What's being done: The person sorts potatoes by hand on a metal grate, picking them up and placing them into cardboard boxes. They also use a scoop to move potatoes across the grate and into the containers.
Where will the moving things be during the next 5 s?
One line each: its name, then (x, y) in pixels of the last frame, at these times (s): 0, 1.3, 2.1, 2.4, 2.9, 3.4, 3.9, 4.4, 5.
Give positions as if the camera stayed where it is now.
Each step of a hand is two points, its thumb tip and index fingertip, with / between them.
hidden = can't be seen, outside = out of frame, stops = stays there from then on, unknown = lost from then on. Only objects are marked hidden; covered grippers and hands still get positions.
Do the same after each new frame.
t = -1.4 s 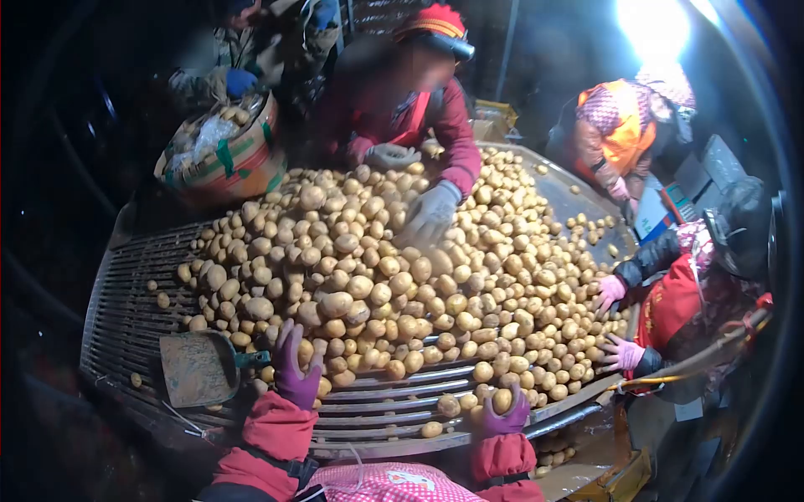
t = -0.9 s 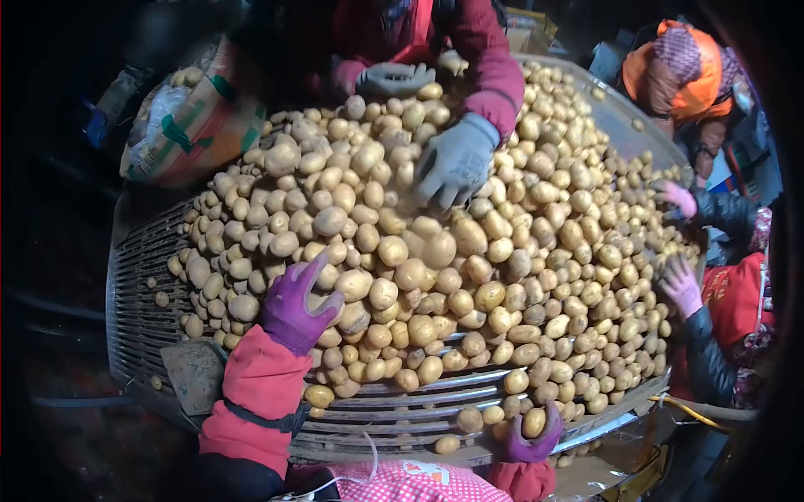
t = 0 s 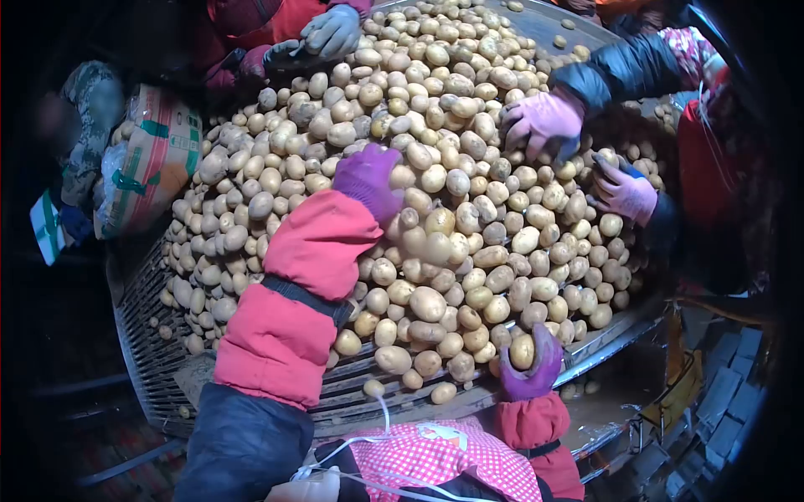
smooth yellow potato: (521, 350) (577, 424) (595, 479) outside outside hidden hidden hidden hidden
rough oval potato: hidden (552, 417) (575, 478) outside (562, 494) hidden hidden hidden hidden
clear bag with orange stripes: hidden (597, 458) (597, 458) (597, 458) (597, 458) (608, 453) (604, 453) (609, 455) (604, 476)
left hand: (400, 193)/(395, 157) (528, 424)/(551, 376) (571, 389)/(604, 364) (597, 358)/(632, 334) (602, 347)/(629, 328) (604, 347)/(632, 332) (604, 348)/(631, 332) (605, 351)/(630, 331) (458, 401)/(472, 371)
right hand: (502, 351)/(537, 327) (599, 430)/(582, 405) (607, 482)/(598, 469) outside/(595, 500) outside/(573, 493) (586, 444)/(590, 443) (576, 443)/(576, 440) (571, 443)/(574, 440) (570, 439)/(587, 431)

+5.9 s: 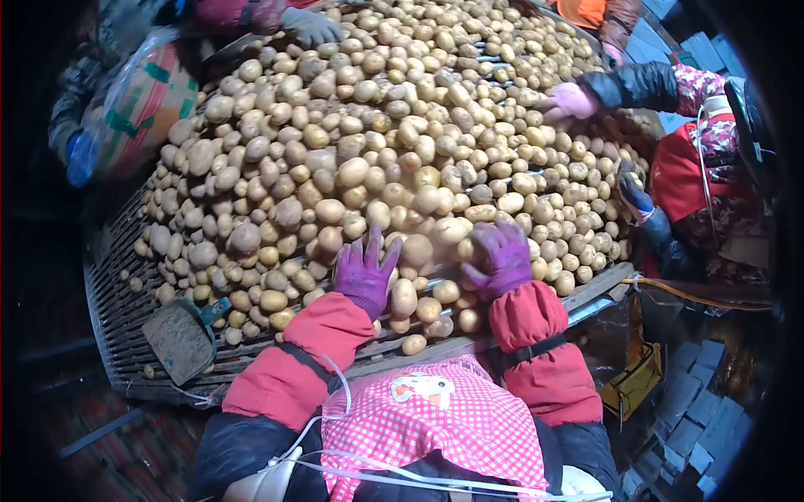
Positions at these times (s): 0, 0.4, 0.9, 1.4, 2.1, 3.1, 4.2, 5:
oval tan potato: hidden (537, 242) (566, 383) (482, 487) hidden hidden hidden hidden
small tan potato: hidden hidden hidden hidden hidden (413, 301) (556, 417) hidden
left hand: (393, 286)/(397, 241) (408, 284)/(414, 235) (408, 285)/(415, 236) (406, 280)/(415, 240) (359, 297)/(364, 266) (358, 288)/(361, 264) (411, 319)/(426, 296) (386, 315)/(396, 289)
right hand: (466, 269)/(470, 235) (532, 245)/(550, 219) (584, 392)/(579, 367) (498, 489)/(495, 482) (503, 286)/(508, 260) (427, 311)/(431, 287) (559, 430)/(570, 410) (580, 417)/(588, 417)

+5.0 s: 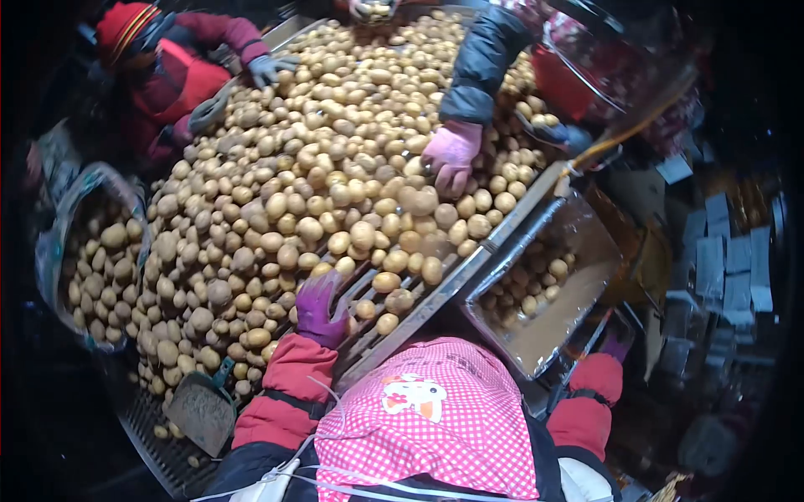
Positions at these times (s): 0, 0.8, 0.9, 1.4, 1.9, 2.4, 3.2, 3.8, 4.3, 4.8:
small round potato: hidden hidden hidden hidden (451, 161) (590, 284) hidden hidden hidden hidden
large oval potato: hidden hidden hidden (319, 270) (319, 270) (319, 270) (319, 270) (402, 268) (569, 311) hidden
pale yellow potato: hidden hidden hidden hidden (393, 237) (395, 238) (396, 240) (433, 270) (604, 331) hidden
left hand: (344, 303)/(338, 274) (328, 297)/(322, 276) (334, 297)/(330, 275) (349, 300)/(350, 275) (339, 300)/(339, 279) (388, 296)/(392, 272) (308, 305)/(296, 276) (367, 255)/(391, 253) (454, 284)/(458, 256) (324, 298)/(315, 273)
right hand: (607, 324)/(617, 320) (413, 184)/(407, 166) (389, 182)/(381, 163) (348, 202)/(342, 175) (442, 165)/(435, 154) (605, 272)/(589, 272) (421, 257)/(402, 222) (469, 277)/(425, 251) (617, 336)/(599, 308) (582, 274)/(581, 260)

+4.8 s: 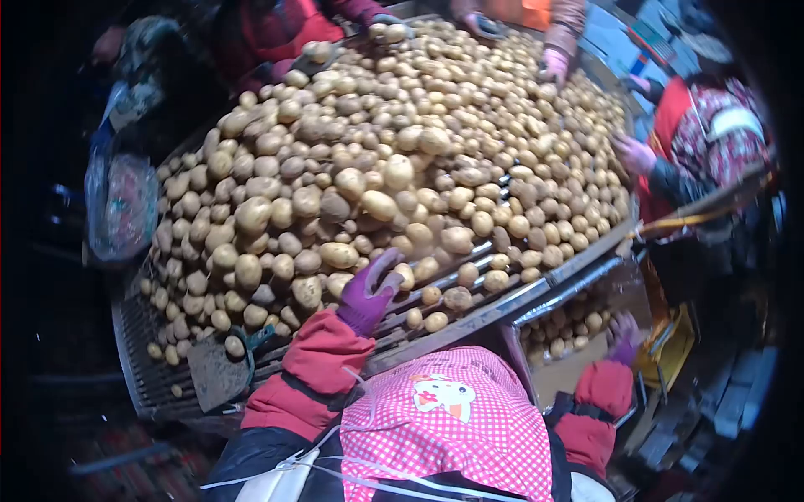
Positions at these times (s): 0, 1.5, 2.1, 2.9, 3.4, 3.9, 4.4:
round pale potato: hidden (560, 318) (590, 375) hidden hidden hidden hidden
large round potato: hidden hidden hidden hidden (266, 210) (253, 253) (324, 261)
pair of tan potatoes: hidden hidden hidden hidden (417, 167) (325, 206) (447, 243)
left hand: (396, 278)/(392, 252) (550, 347)/(570, 293) (573, 397)/(602, 353) (268, 268)/(245, 241) (277, 221)/(262, 188) (222, 256)/(246, 234) (289, 252)/(326, 231)
right hand: (616, 333)/(619, 320) (646, 423)/(643, 403) (595, 392)/(611, 377) (514, 195)/(521, 169) (403, 155)/(405, 157) (327, 208)/(328, 192) (463, 230)/(442, 221)

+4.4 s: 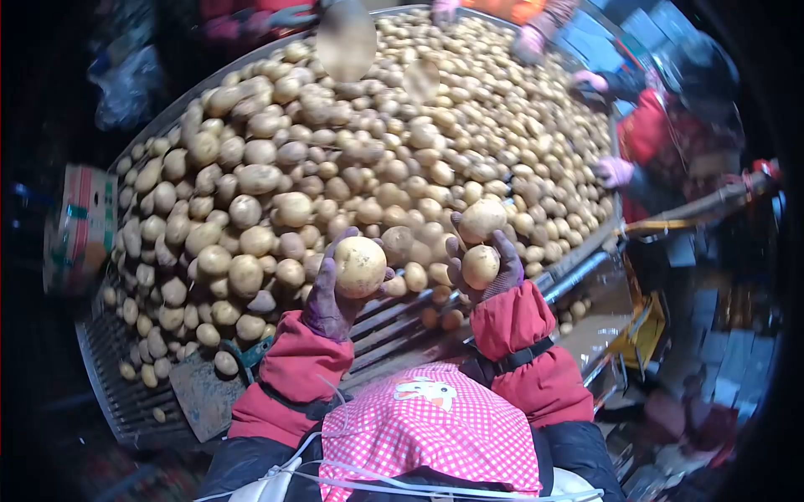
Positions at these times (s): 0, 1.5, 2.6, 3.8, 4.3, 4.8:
brown potato: hidden hidden (521, 241) (591, 371) (587, 397) (556, 378)
small yellow potato: hidden hidden hidden (602, 347) (599, 378) (568, 353)
left hand: (321, 258)/(353, 231) (676, 362)/(721, 319) (280, 298)/(264, 269) (479, 241)/(490, 226) (474, 231)/(483, 212) (574, 362)/(581, 345)
right hand: (501, 231)/(472, 220) (597, 314)/(591, 304) (518, 233)/(518, 216) (610, 361)/(605, 338) (606, 386)/(600, 374) (570, 357)/(559, 336)

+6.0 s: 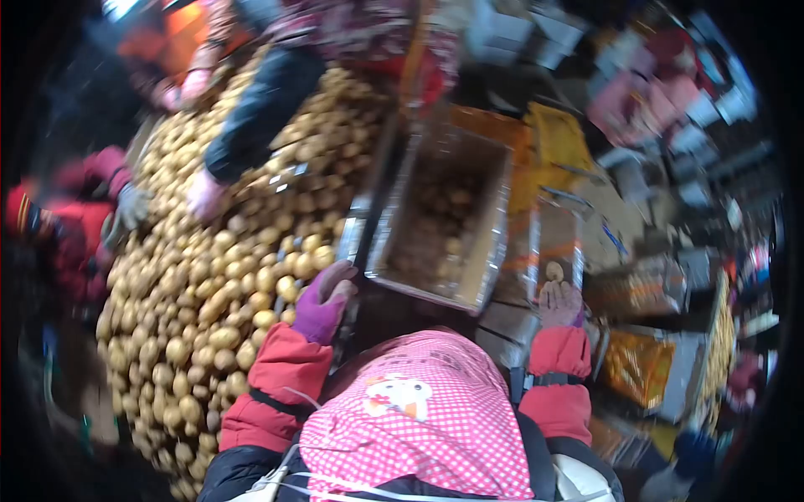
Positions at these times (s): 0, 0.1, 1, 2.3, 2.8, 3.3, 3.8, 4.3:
round blemished potato: hidden hidden hidden (208, 352) (338, 263) hidden hidden hidden
pair of yellow potatoes: hidden hidden (225, 313) (267, 337) (524, 247) (543, 256) hidden hidden
left hand: (344, 287)/(344, 264) (313, 298)/(307, 275) (260, 364)/(234, 345) (195, 363)/(204, 339) (332, 267)/(335, 243) (452, 278)/(448, 250) (230, 396)/(216, 388) (208, 418)/(178, 421)
right hand: (575, 287)/(560, 281) (533, 257)/(519, 250) (244, 321)/(217, 305) (253, 334)/(249, 323) (543, 237)/(505, 228) (559, 243)/(538, 240) (328, 223)/(320, 209) (226, 291)/(232, 306)

